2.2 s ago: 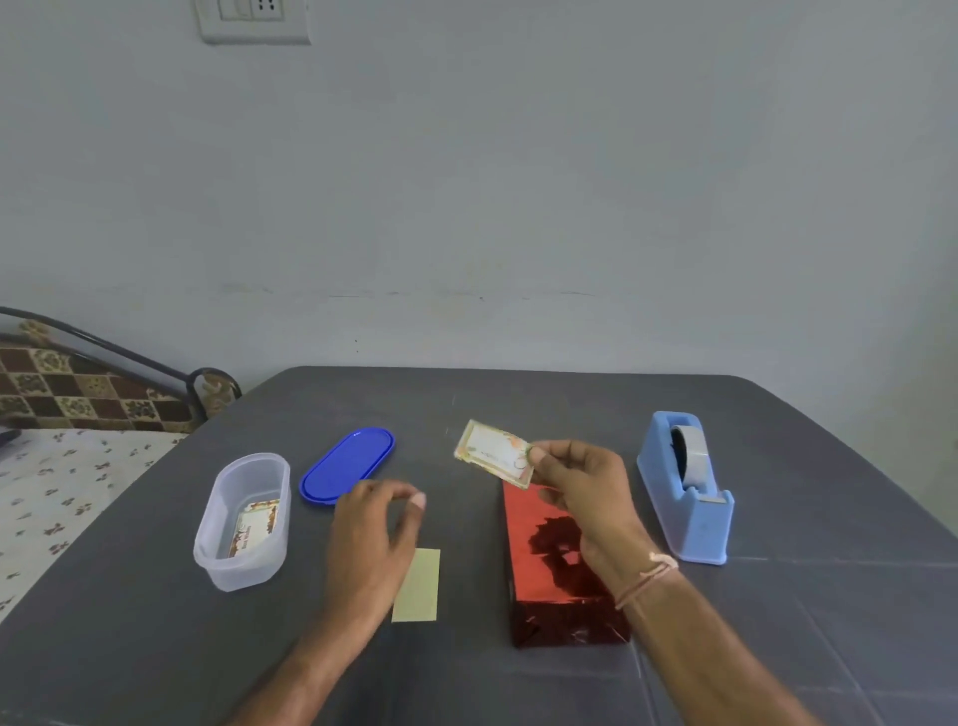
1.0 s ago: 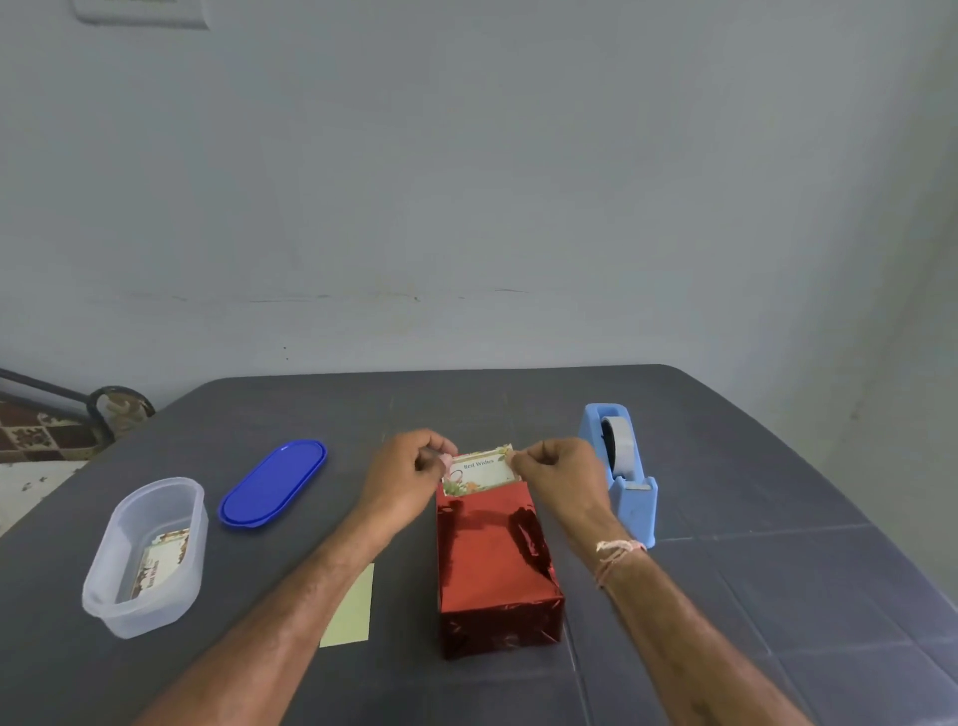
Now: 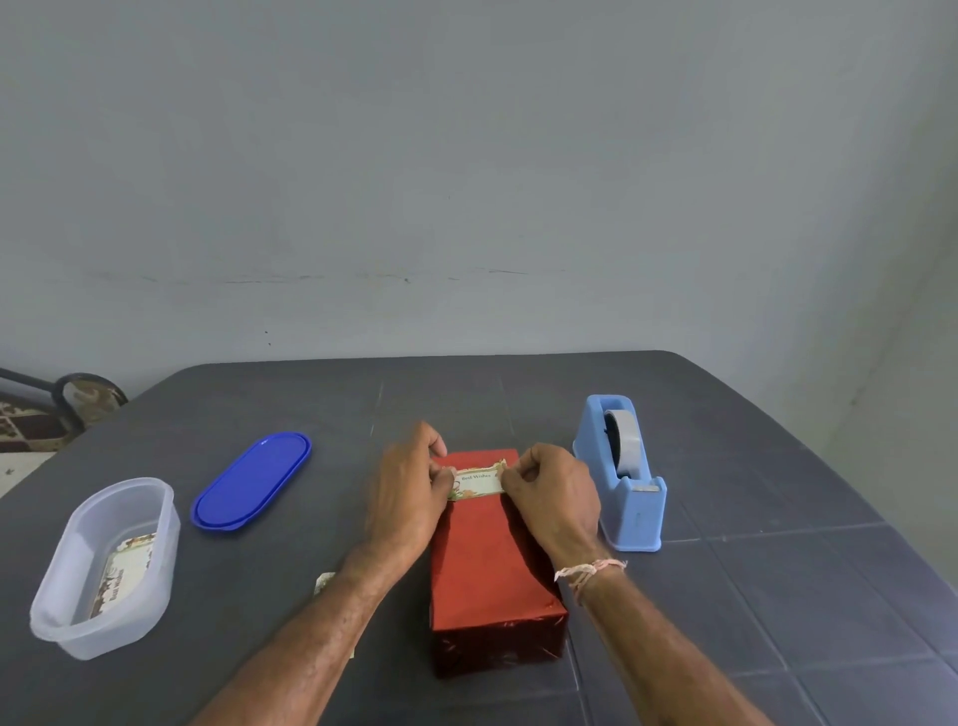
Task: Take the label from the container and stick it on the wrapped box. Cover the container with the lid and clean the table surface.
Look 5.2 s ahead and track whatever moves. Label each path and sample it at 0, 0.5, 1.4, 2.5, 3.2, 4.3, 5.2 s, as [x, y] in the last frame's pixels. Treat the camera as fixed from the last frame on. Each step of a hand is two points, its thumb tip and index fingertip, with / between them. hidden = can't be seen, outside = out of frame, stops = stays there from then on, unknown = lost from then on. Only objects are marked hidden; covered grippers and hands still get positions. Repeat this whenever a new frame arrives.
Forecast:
clear plastic container: [106, 567] [106, 567] [115, 567] [112, 555] [93, 574] hidden [155, 607]
blue oval lid: [251, 481] [251, 481] [249, 480] [161, 489] [133, 534] [195, 573] [161, 549]
left hand: [453, 468]/[442, 457] [447, 490]/[446, 466] [79, 558]/[65, 579] [76, 522]/[110, 511] [76, 518]/[98, 496] [102, 538]/[166, 571] [162, 502]/[104, 496]
right hand: [506, 467]/[516, 477] [513, 478]/[506, 472] [200, 481]/[310, 457] [134, 488]/[147, 474] [98, 543]/[116, 496] [212, 466]/[216, 509] [186, 541]/[245, 504]

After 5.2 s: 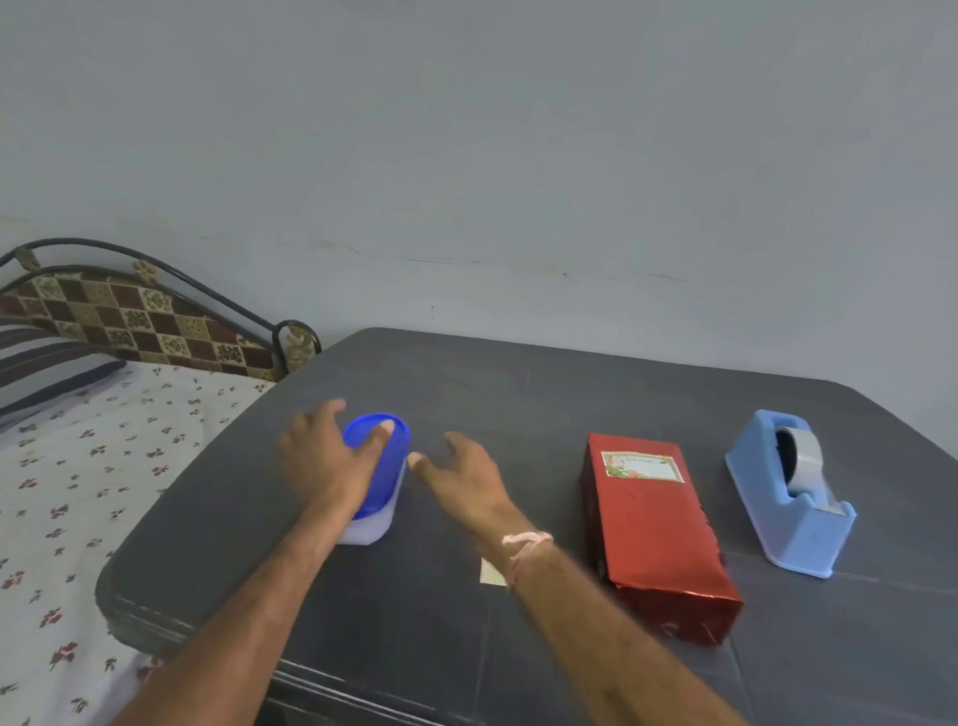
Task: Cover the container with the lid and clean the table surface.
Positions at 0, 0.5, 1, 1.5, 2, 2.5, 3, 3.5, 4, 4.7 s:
decorated gift label: [642, 467] [637, 459] [497, 378] stops
yellow backing paper: [493, 570] [493, 570] [493, 570] [493, 570] [493, 570] [493, 570] [493, 570] [501, 556] [501, 572] [874, 431]
clear plastic container: [370, 506] [380, 486] stops
red wrapped box: [656, 533] [640, 524] [491, 425] stops
light blue tape dispenser: [790, 489] [790, 489] [790, 489] [790, 489] [777, 491] [911, 541] [919, 528] stops
left hand: [387, 425]/[344, 412] [636, 518]/[626, 507] [488, 414]/[480, 406] [655, 424]/[622, 410] [799, 502]/[796, 493] outside/[945, 540] [736, 479]/[701, 442] [493, 568]/[474, 516] [502, 564]/[467, 531] [879, 400]/[870, 397]
right hand: [413, 457]/[443, 441] [651, 516]/[659, 510] [501, 415]/[510, 415] [677, 424]/[695, 397] [845, 499]/[803, 499] outside/[950, 553] [787, 443]/[783, 427] [511, 543]/[508, 494] [514, 539]/[513, 529] [913, 388]/[880, 390]

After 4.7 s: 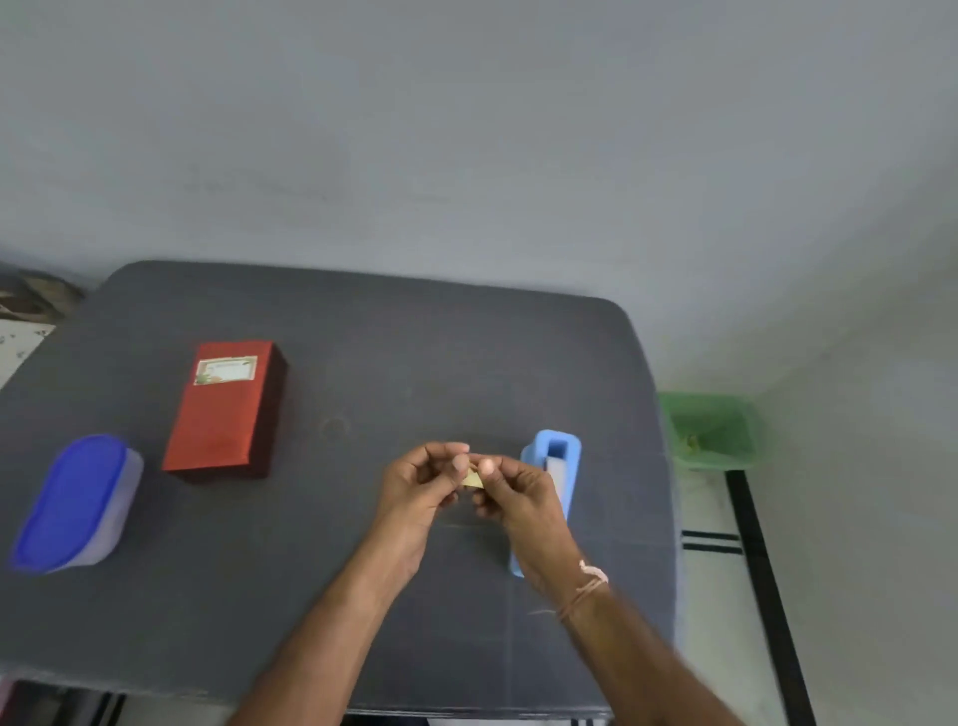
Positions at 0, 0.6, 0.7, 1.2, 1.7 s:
yellow backing paper: [472, 477] [796, 472] [815, 457] [797, 412] [740, 413]
left hand: [467, 463]/[465, 455] [804, 472]/[817, 478] [829, 456]/[827, 461] [798, 407]/[800, 413] [732, 399]/[715, 401]
right hand: [478, 465]/[458, 463] [805, 466]/[774, 456] [821, 459]/[788, 440] [808, 401]/[793, 406] [744, 416]/[740, 409]

